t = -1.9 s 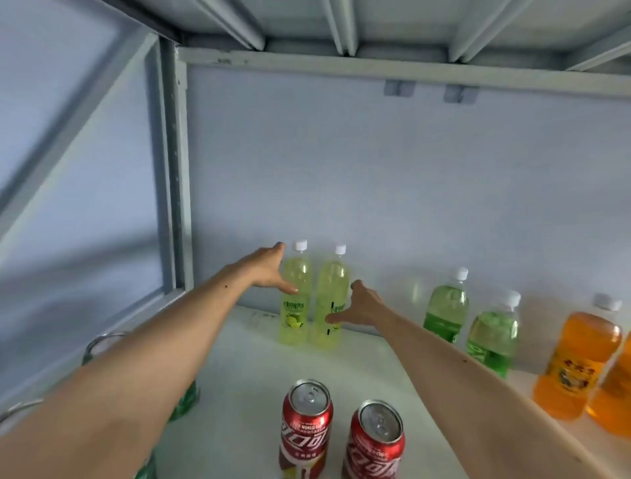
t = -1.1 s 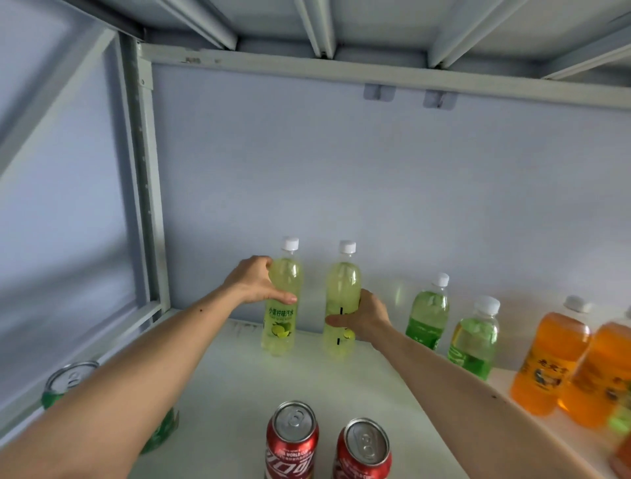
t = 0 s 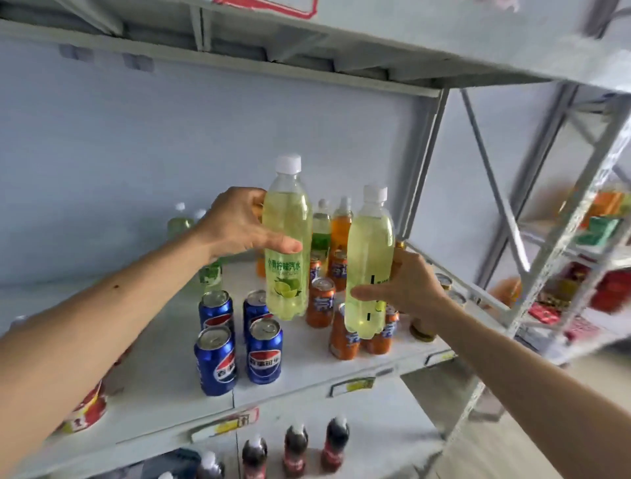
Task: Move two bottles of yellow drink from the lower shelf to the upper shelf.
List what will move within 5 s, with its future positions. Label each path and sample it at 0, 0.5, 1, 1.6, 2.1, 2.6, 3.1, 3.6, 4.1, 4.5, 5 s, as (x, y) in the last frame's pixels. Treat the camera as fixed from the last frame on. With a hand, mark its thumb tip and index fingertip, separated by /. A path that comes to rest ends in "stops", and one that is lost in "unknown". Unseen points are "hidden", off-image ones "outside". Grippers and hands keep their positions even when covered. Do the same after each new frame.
yellow lime soda bottle: (287, 240) (491, 250) outside outside outside outside outside outside outside outside outside
yellow lime soda bottle: (369, 264) (553, 286) outside outside outside outside outside outside outside outside outside
left hand: (297, 250)/(293, 215) (510, 260)/(496, 227) outside outside outside outside outside outside outside outside outside
right hand: (351, 295)/(364, 267) (532, 313)/(544, 289) outside outside outside outside outside outside outside outside outside

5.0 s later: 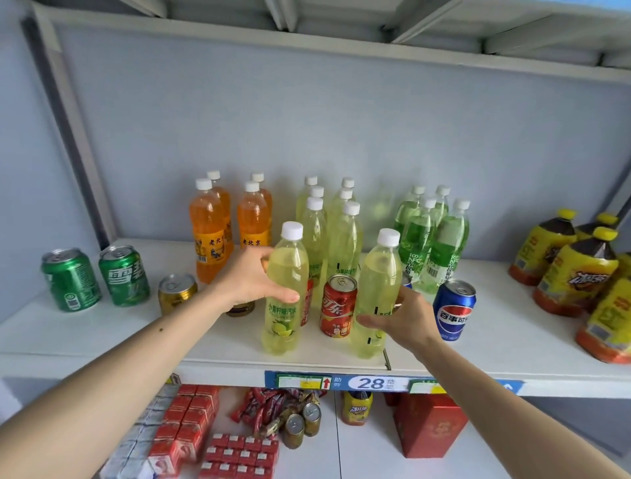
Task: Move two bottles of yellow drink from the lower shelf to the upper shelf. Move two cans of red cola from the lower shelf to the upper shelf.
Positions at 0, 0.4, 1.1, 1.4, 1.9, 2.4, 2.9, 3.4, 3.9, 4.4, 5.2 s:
red cola can with yellow band: (338, 306) (338, 306) (338, 306) (338, 306) (338, 306) (338, 306) (322, 306) (313, 321) (314, 327) (297, 359) (238, 356)
left hand: (299, 300)/(293, 268) (284, 302)/(281, 264) (280, 300)/(272, 253) (280, 299)/(272, 254) (266, 274)/(265, 248) (251, 222)/(280, 248) (275, 225)/(296, 254) (271, 223)/(297, 256) (244, 231)/(272, 254) (287, 382)/(285, 326) (245, 389)/(241, 330)
right hand: (358, 319)/(378, 298) (358, 317)/(379, 294) (350, 317)/(379, 296) (351, 318)/(387, 294) (361, 302)/(396, 281) (317, 305)/(330, 279) (319, 303)/(324, 298) (308, 305)/(328, 289) (300, 320)/(327, 292) (295, 352)/(301, 312) (300, 282)/(313, 283)

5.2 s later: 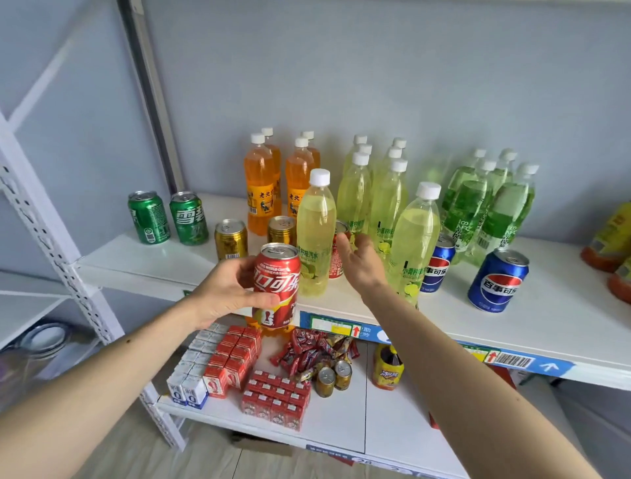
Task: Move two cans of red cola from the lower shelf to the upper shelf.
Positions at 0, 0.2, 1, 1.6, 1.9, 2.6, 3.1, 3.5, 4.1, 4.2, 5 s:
red cola can with yellow band: (276, 286) (265, 276) (263, 270) (272, 268) (276, 270) (231, 277) (8, 286) outside outside outside outside
red cola can: (338, 253) (336, 255) (342, 257) (346, 269) (348, 270) (334, 291) (139, 273) outside outside outside outside
left hand: (279, 309)/(281, 267) (266, 297)/(269, 257) (263, 293)/(269, 250) (273, 290)/(277, 249) (279, 292)/(282, 249) (236, 302)/(235, 253) (9, 317)/(22, 264) outside outside outside outside
right hand: (339, 233)/(353, 238) (341, 219)/(350, 229) (356, 228)/(359, 233) (340, 271)/(365, 249) (325, 288)/(366, 260) (313, 319)/(342, 291) (117, 314)/(151, 265) outside outside outside outside

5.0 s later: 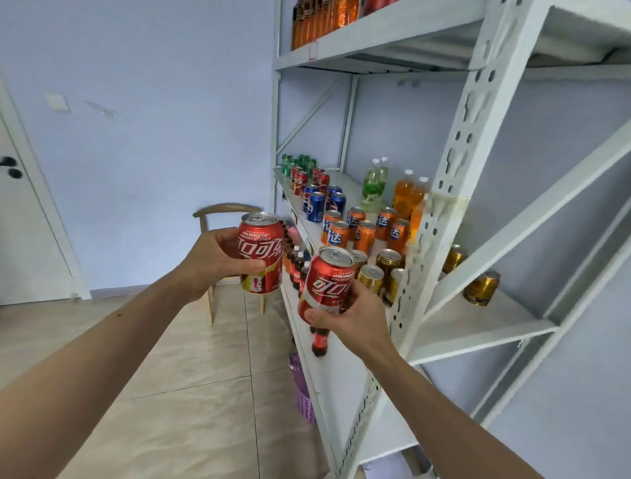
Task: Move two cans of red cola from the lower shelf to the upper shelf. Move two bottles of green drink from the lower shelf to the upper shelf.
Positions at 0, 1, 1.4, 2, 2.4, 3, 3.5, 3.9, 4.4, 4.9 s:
red cola can with yellow band: (260, 253) (275, 152) (301, 140) (331, 145) (343, 164) (344, 183) stops
red cola can: (326, 285) (297, 164) (316, 150) (336, 152) (346, 169) (349, 185) stops
left hand: (266, 276)/(265, 240) (269, 154)/(274, 143) (295, 141)/(299, 134) (322, 144)/(329, 137) (334, 161)/(341, 156) (334, 179)/(346, 175) (336, 182)/(348, 176) (336, 171)/(348, 165) (349, 159)/(364, 152) (373, 169)/(386, 160)
right hand: (303, 314)/(328, 277) (284, 176)/(298, 165) (304, 159)/(317, 151) (327, 158)/(336, 155) (334, 172)/(346, 172) (337, 188)/(350, 188) (338, 190)/(354, 190) (341, 184)/(358, 179) (351, 172)/(367, 166) (358, 183)/(381, 184)

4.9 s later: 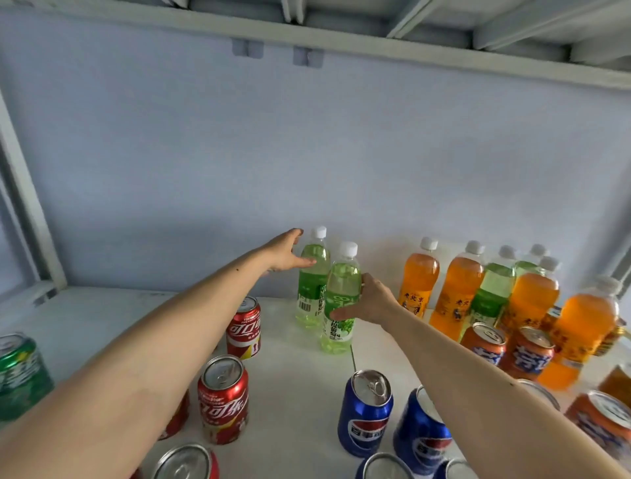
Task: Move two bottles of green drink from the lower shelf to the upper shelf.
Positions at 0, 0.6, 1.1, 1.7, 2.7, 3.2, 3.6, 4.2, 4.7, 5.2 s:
green-label drink bottle: (313, 278) (313, 278) (326, 248) (577, 290) hidden hidden outside outside outside outside
green-label drink bottle: (341, 298) (349, 301) (405, 275) outside hidden hidden hidden outside outside outside
left hand: (315, 262)/(301, 230) (328, 267)/(320, 246) (345, 237)/(334, 210) (619, 273)/(595, 235) unknown
right hand: (327, 315)/(353, 282) (336, 314)/(353, 286) (391, 294)/(409, 267) outside unknown

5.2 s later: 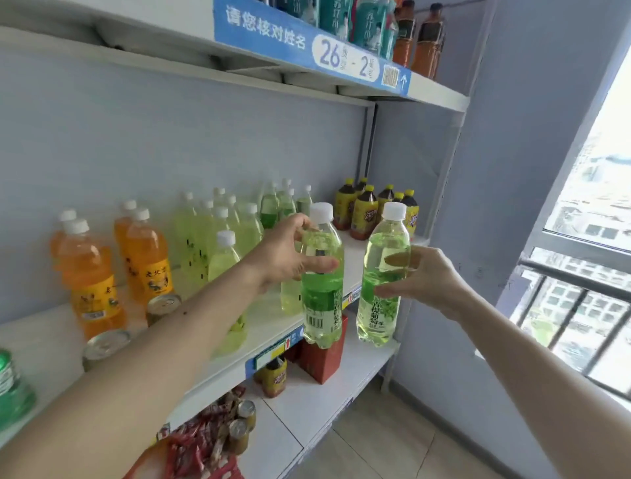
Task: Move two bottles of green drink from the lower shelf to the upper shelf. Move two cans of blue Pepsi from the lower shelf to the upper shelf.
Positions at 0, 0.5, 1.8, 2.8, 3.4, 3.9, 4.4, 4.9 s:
green-label drink bottle: (321, 277) (347, 229) (313, 230) (307, 231) stops
green-label drink bottle: (384, 276) (387, 231) (335, 227) (324, 224) stops
blue Pepsi can: hidden (302, 262) (302, 262) (302, 262) (308, 264) (316, 263) (345, 258) (327, 296)
blue Pepsi can: (333, 256) (333, 256) (333, 256) (333, 256) (330, 254) (327, 256) (343, 258) (331, 283)
left hand: (339, 263)/(320, 233) (361, 218)/(352, 196) (318, 225)/(297, 206) (314, 239)/(282, 221) (317, 258)/(291, 243) (328, 266)/(303, 255) (358, 257)/(329, 251) (342, 298)/(311, 282)
right hand: (373, 295)/(384, 261) (384, 242)/(385, 227) (340, 235)/(332, 222) (337, 231)/(330, 218) (331, 264)/(327, 249) (331, 272)/(325, 256) (349, 275)/(337, 257) (343, 307)/(326, 285)

